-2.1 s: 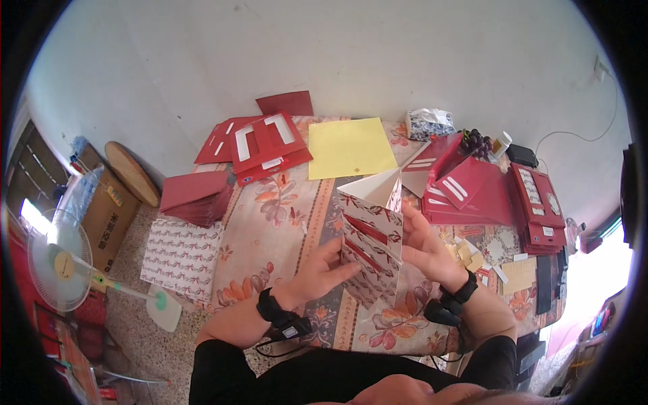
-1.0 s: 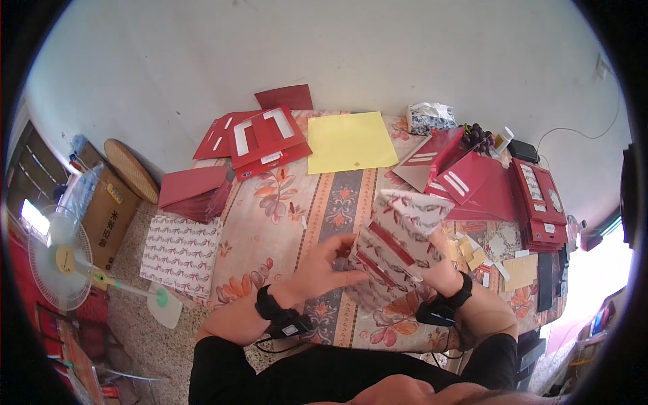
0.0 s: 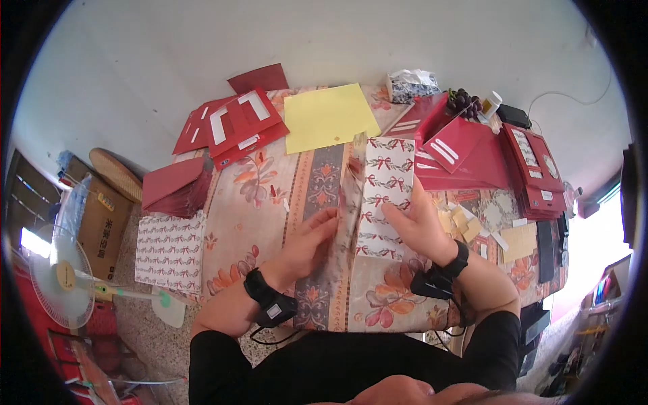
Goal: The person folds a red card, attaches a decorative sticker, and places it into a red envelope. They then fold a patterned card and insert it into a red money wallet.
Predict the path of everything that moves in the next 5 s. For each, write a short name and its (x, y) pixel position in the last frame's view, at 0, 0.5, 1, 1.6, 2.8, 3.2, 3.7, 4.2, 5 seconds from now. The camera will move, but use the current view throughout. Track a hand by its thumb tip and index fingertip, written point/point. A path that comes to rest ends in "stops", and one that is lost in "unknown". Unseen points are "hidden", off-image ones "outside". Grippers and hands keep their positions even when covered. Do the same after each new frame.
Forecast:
white ribbon-patterned Christmas cards: (381, 202) (360, 209) (354, 194) (361, 231) (354, 203) stops
dark red envelopes: (173, 179) (173, 179) (173, 179) (173, 179) (173, 179) (175, 176) (178, 172) (179, 176) (142, 161)
left hand: (336, 217)/(349, 212) (339, 228)/(339, 216) (323, 215)/(322, 202) (348, 241)/(354, 217) (212, 197)/(207, 179) (174, 190)/(175, 183) (166, 188)/(159, 176) (173, 194)/(175, 188) (130, 180)/(116, 168)
right hand: (385, 206)/(389, 165) (385, 206)/(369, 191) (394, 185)/(383, 174) (357, 231)/(353, 204) (366, 225)/(361, 197) stops

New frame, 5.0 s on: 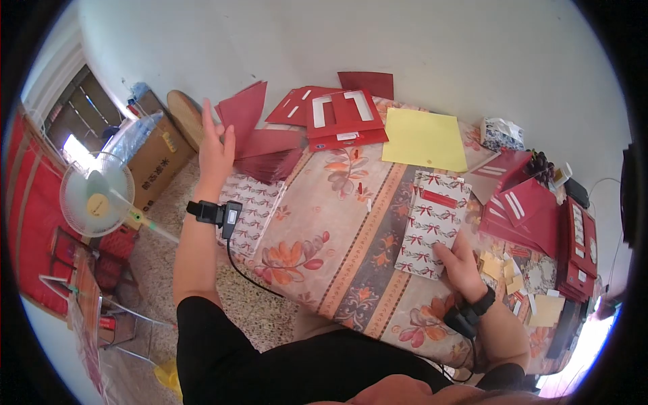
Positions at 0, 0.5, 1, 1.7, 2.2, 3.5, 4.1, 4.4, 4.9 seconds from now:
white ribbon-patterned Christmas cards: (433, 225) (442, 222) (455, 223) (478, 204) (459, 211) (419, 222) (435, 205) (437, 223) (433, 203)
dark red envelopes: (241, 114) (369, 161) (416, 213) (402, 197) (408, 205) (415, 220) (422, 214) (426, 211) (431, 206)
left hand: (230, 126)/(218, 110) (344, 159)/(360, 146) (403, 217)/(404, 189) (399, 207)/(399, 186) (409, 222)/(408, 191) (424, 234)/(427, 218) (413, 221)/(419, 195) (412, 231)/(421, 220) (420, 217)/(425, 202)
right hand: (436, 245)/(438, 222) (449, 236)/(442, 219) (449, 236)/(443, 218) (479, 227)/(477, 206) (465, 236)/(462, 211) (426, 254)/(427, 230) (476, 239)/(466, 211) (465, 248)/(453, 222) (447, 238)/(449, 226)

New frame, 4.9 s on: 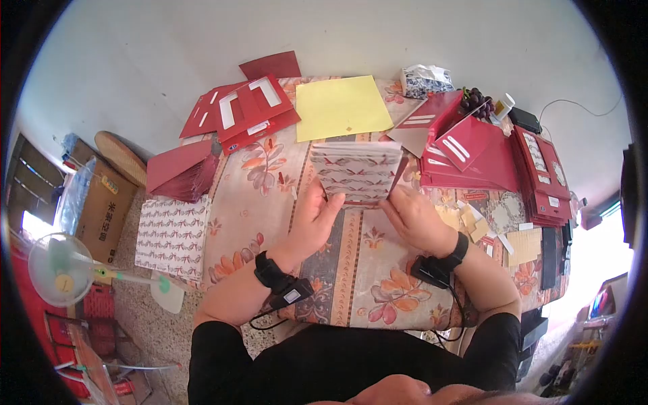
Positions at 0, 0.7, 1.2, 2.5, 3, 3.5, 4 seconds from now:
white ribbon-patterned Christmas cards: (355, 174) (357, 172) (361, 172) (332, 165) (336, 180) (341, 177) (354, 180)
dark red envelopes: (357, 176) (357, 172) (361, 172) (333, 163) (336, 179) (341, 176) (354, 179)
left hand: (343, 193)/(345, 176) (342, 195)/(344, 179) (343, 197)/(347, 184) (329, 187)/(337, 173) (314, 182)/(319, 168) (316, 181)/(324, 170) (292, 167)/(304, 155)
right hand: (383, 207)/(382, 193) (380, 205)/(380, 196) (381, 203)/(379, 194) (371, 202)/(364, 197) (386, 201)/(378, 200) (381, 199)/(370, 200) (396, 190)/(397, 198)

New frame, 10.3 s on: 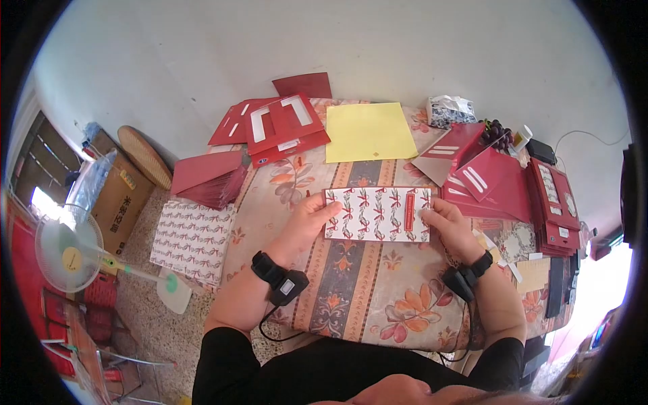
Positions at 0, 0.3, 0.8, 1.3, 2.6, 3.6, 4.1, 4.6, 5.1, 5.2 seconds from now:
white ribbon-patterned Christmas cards: (378, 215) (378, 215) (380, 210) (380, 211) (381, 211) (379, 211) (376, 210) (388, 227) (395, 210) (391, 209)
dark red envelopes: hidden hidden (380, 209) (380, 210) (382, 210) (379, 210) (376, 208) (388, 236) (395, 209) (391, 208)
left hand: (339, 206)/(347, 200) (339, 205)/(346, 200) (346, 212)/(354, 209) (348, 218)/(353, 208) (349, 217)/(355, 208) (340, 207)/(348, 203) (329, 202)/(335, 195) (361, 240)/(369, 210) (369, 229)/(365, 215) (368, 227)/(363, 216)
right hand: (422, 212)/(416, 209) (421, 218)/(414, 211) (424, 214)/(419, 208) (422, 216)/(417, 211) (423, 215)/(416, 209) (421, 217)/(416, 213) (423, 221)/(419, 199) (426, 234)/(420, 227) (412, 225)/(416, 223) (413, 228)/(418, 227)

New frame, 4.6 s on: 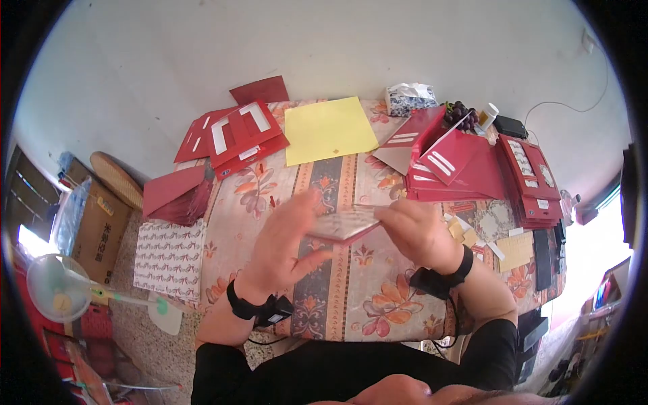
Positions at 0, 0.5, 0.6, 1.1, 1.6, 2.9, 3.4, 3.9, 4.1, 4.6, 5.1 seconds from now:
white ribbon-patterned Christmas cards: (346, 224) (356, 205) (352, 205) (354, 205) (354, 207) (350, 214) (348, 244) (351, 208) (356, 210) (359, 212) (355, 206)
dark red envelopes: (347, 233) (356, 204) (352, 204) (351, 205) (352, 206) hidden hidden (351, 207) (355, 209) (357, 210) (355, 205)
left hand: (321, 240)/(322, 210) (332, 228)/(326, 214) (330, 225)/(324, 215) (331, 222)/(317, 227) (331, 224)/(321, 226) (326, 232)/(322, 229) (318, 237)/(328, 231) (327, 225)/(321, 227) (333, 226)/(324, 228) (331, 227)/(329, 221) (332, 225)/(328, 218)
right hand: (390, 226)/(381, 219) (376, 218)/(380, 216) (377, 221)/(382, 219) (377, 222)/(386, 221) (377, 222)/(385, 221) (377, 227)/(378, 225) (381, 236)/(374, 221) (374, 225)/(380, 223) (375, 221)/(381, 221) stops

